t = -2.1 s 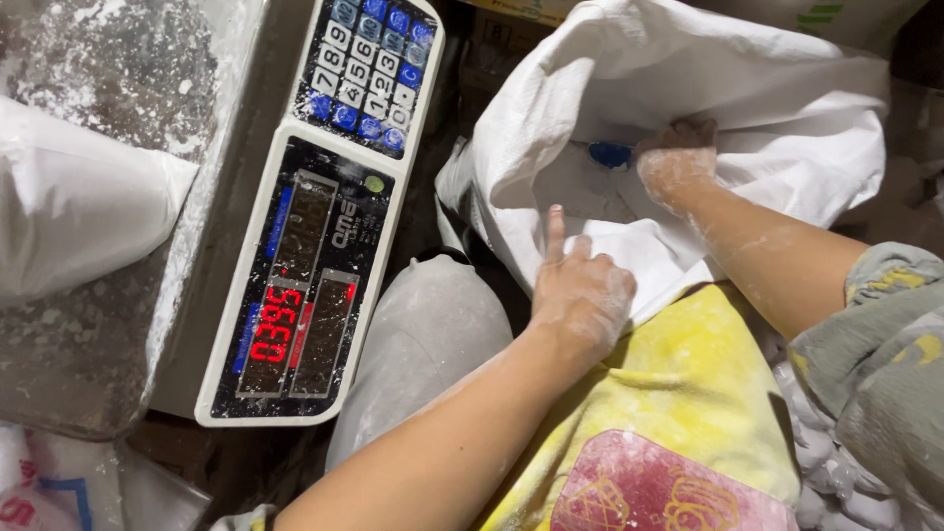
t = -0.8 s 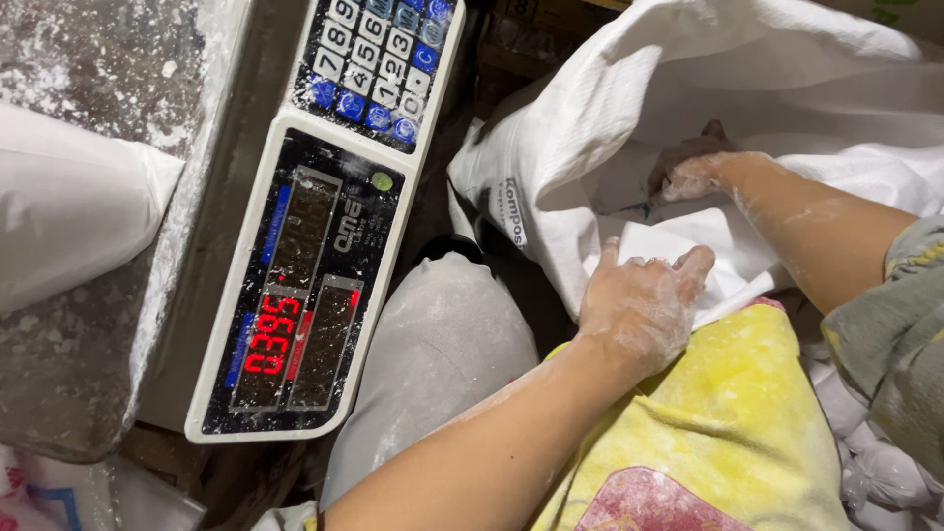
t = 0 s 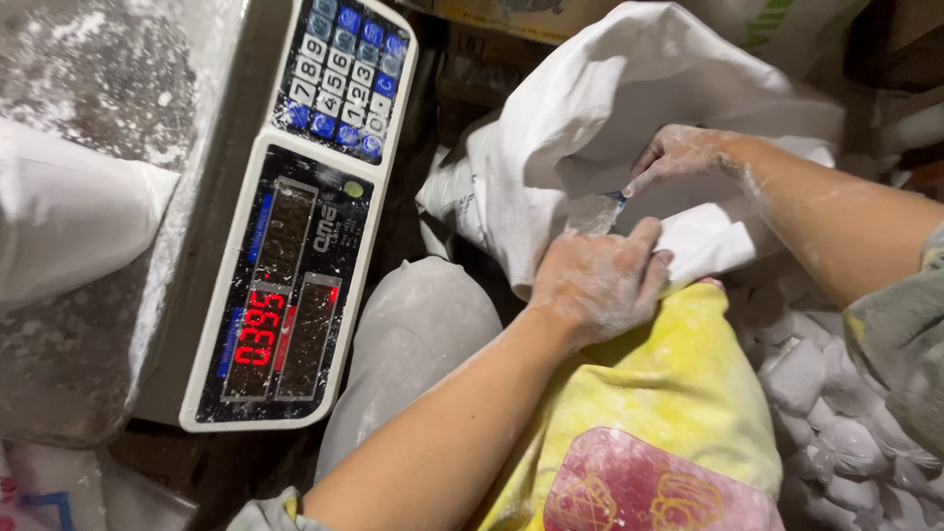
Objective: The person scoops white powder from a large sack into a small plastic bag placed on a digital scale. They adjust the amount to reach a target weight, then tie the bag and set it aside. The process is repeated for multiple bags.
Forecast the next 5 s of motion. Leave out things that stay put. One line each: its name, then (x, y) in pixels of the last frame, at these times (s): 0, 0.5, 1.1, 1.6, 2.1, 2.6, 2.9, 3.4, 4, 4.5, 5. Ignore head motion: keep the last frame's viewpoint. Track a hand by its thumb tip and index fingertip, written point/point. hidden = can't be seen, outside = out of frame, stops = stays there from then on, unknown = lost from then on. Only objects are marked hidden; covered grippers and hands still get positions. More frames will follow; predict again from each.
blue plastic scoop: (602, 211) (632, 192) (711, 161) (563, 77) outside outside outside outside outside outside hidden
clear plastic bag of white powder: (66, 207) (66, 207) (66, 207) (66, 207) (66, 207) outside outside outside outside outside outside
large white sack: (627, 155) (637, 186) (625, 276) stops
left hand: (663, 256)/(646, 244) (634, 275)/(611, 249) (648, 253)/(630, 233) (292, 185)/(257, 145) outside outside outside unknown
right hand: (636, 195)/(636, 188) (693, 191)/(687, 189) (823, 158)/(803, 171) (745, 32)/(731, 74) unknown

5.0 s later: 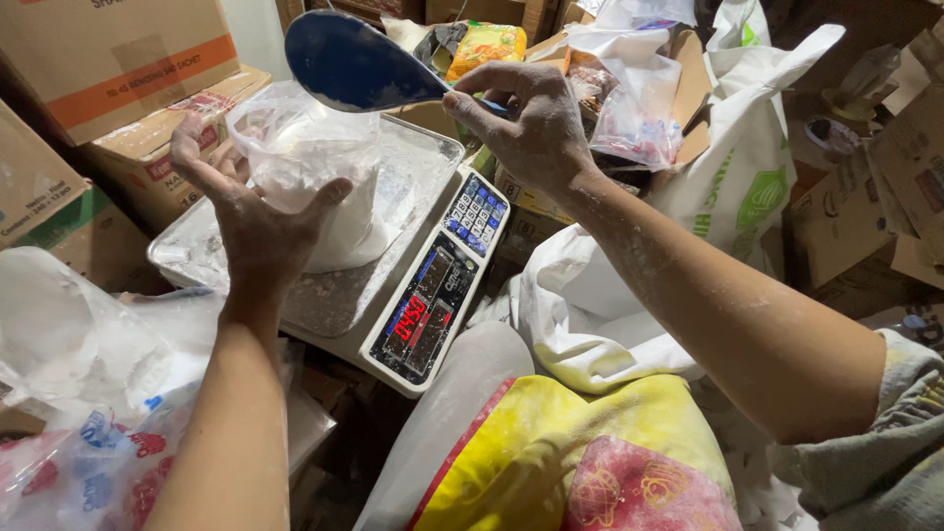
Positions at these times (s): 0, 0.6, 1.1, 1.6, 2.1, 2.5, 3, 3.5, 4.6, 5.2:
blue plastic scoop: (369, 68) (373, 77) (420, 96) (563, 179) (629, 290) (604, 303) (603, 305) (573, 299) (609, 326) (591, 338)
large white sack: (597, 313) (597, 313) (597, 313) (597, 313) (597, 313) (653, 262) (636, 249) (636, 253) (640, 280) (640, 290)
left hand: (345, 185)/(202, 125) (353, 185)/(206, 124) (345, 194)/(193, 173) (535, 260)/(510, 212) (578, 253)/(544, 219) (587, 258)/(544, 228) (557, 215)/(550, 222) (554, 202)/(550, 208) (563, 206)/(558, 211) (566, 208)/(559, 216)
right hand: (450, 104)/(451, 97) (459, 114)/(459, 111) (495, 137)/(493, 135) (617, 217)/(611, 220) (672, 300)/(679, 303) (631, 306)/(634, 309) (613, 322)/(611, 322) (598, 320)/(590, 317) (639, 323)/(640, 325) (613, 339)/(609, 341)

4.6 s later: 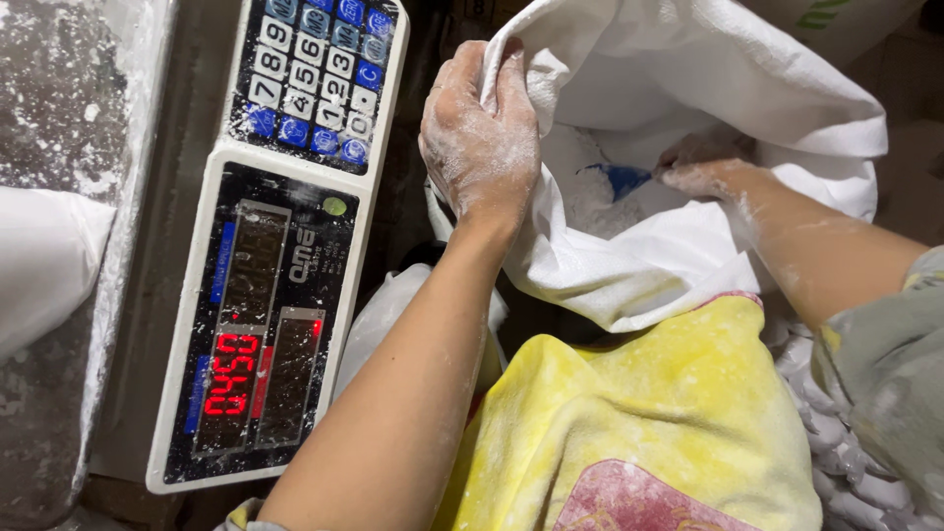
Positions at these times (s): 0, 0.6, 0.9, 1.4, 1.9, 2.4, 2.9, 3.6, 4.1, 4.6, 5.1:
blue plastic scoop: (619, 180) (593, 198) (589, 175) (622, 184) (652, 203) (329, 204) hidden hidden hidden hidden hidden
clear plastic bag of white powder: (44, 265) (44, 265) (44, 265) (44, 265) (44, 265) (44, 265) outside outside outside outside outside
large white sack: (671, 162) (667, 159) (666, 164) (624, 226) stops
left hand: (513, 54)/(506, 62) (520, 57)/(510, 75) (528, 78)/(514, 90) (558, 186)/(504, 124) (565, 276)/(513, 220) outside outside outside outside outside outside
right hand: (663, 175)/(665, 173) (624, 200)/(618, 198) (638, 183)/(633, 185) (688, 196)/(682, 206) (761, 223)/(748, 235) (569, 188)/(570, 196) unknown

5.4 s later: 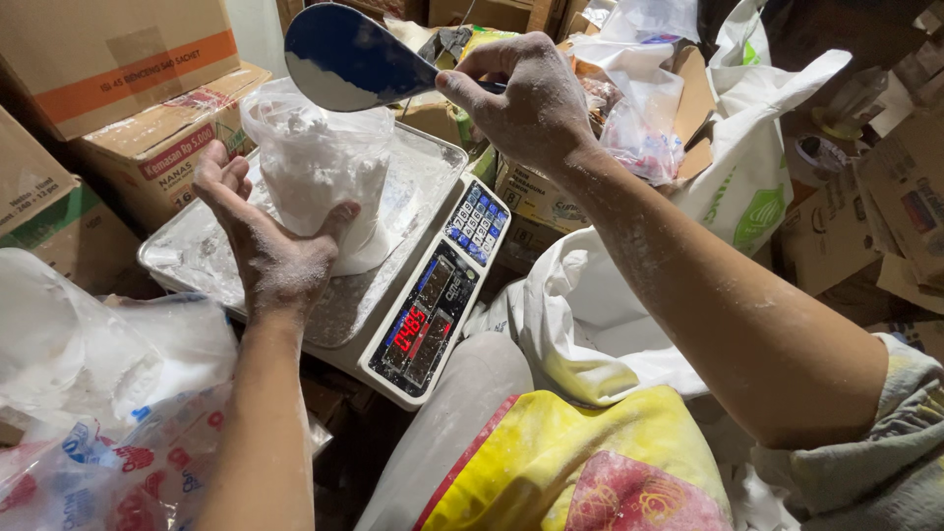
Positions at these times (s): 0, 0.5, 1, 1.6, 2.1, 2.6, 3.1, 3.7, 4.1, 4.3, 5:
blue plastic scoop: (357, 60) (350, 66) (354, 78) (436, 101) (585, 209) (619, 297) (591, 327) (558, 307) (547, 294) (552, 302) (577, 336)
large white sack: (602, 319) (602, 319) (602, 319) (602, 319) (602, 319) (627, 311) stops
left hand: (364, 204)/(223, 150) (358, 207)/(230, 145) (356, 205)/(230, 148) (377, 181)/(312, 162) (575, 251)/(560, 217) (589, 257)/(572, 223) (577, 264)/(536, 239) (538, 231)/(536, 235) (539, 224)/(538, 229) (540, 224)/(539, 230) (549, 226)/(547, 232)
right hand: (445, 79)/(453, 89) (437, 105)/(438, 96) (440, 105)/(440, 95) (514, 141)/(510, 139) (644, 232)/(645, 231) (668, 308)/(667, 309) (631, 328)/(626, 329) (586, 317)/(584, 318) (573, 302)/(559, 301) (586, 309)/(581, 310) (609, 352)/(600, 350)

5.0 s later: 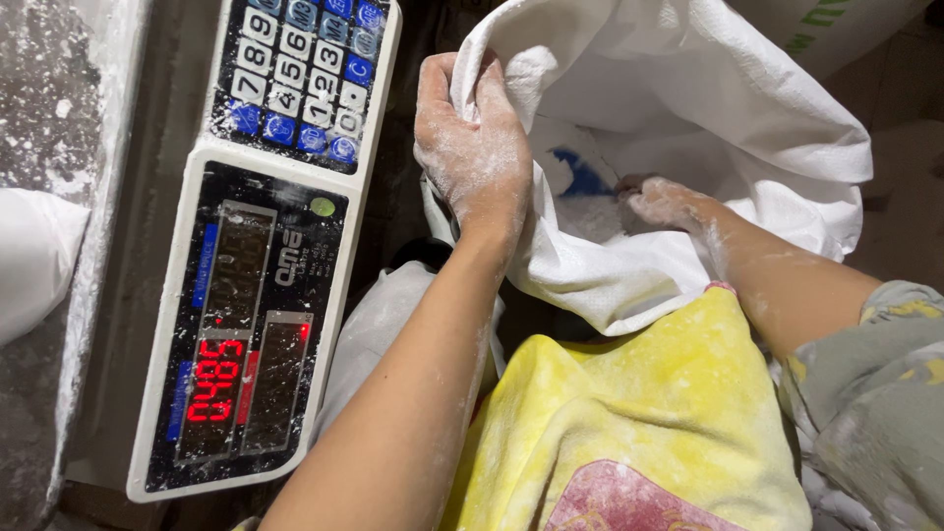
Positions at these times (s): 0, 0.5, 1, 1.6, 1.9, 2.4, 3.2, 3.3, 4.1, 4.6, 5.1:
blue plastic scoop: (581, 176) (581, 180) (606, 182) (662, 309) outside hidden hidden hidden hidden hidden hidden
clear plastic bag of white powder: (35, 260) (35, 260) (35, 260) (35, 260) (35, 260) (35, 260) outside outside hidden hidden hidden
large white sack: (656, 162) (658, 162) (629, 236) stops
left hand: (487, 63)/(484, 76) (503, 75)/(492, 82) (508, 132)/(433, 98) (536, 250)/(447, 191) (328, 315)/(182, 282) outside unknown
right hand: (625, 198)/(615, 191) (623, 199)/(615, 200) (665, 189)/(656, 199) (742, 248)/(723, 262) (752, 285)/(727, 299) (351, 263)/(418, 270) unknown

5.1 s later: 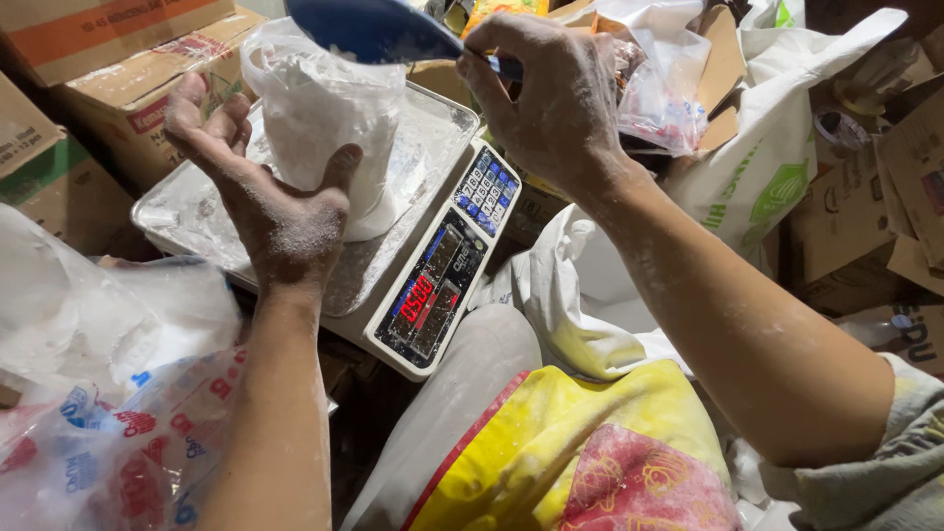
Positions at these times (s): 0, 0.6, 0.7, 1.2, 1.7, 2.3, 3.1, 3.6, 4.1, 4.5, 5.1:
blue plastic scoop: (375, 27) (206, 224) (176, 332) (72, 454) outside outside outside outside outside hidden hidden
clear plastic bag of white powder: (330, 125) (330, 125) (330, 125) (330, 125) (330, 125) (330, 125) (321, 120) (280, 86) (242, 83) (138, 101) (138, 101)
left hand: (361, 154)/(205, 91) (79, 178)/(13, 141) outside (32, 423)/outside (83, 270)/(42, 243) (291, 48)/(280, 79) (301, 15)/(297, 10) outside outside outside (362, 60)/(357, 78)
right hand: (465, 64)/(470, 52) (377, 203)/(378, 214) (323, 283)/(328, 282) (212, 403)/(199, 385) (262, 323)/(237, 295) (469, 50)/(465, 54) (409, 35)/(421, 28) outside outside outside (344, 123)/(364, 59)

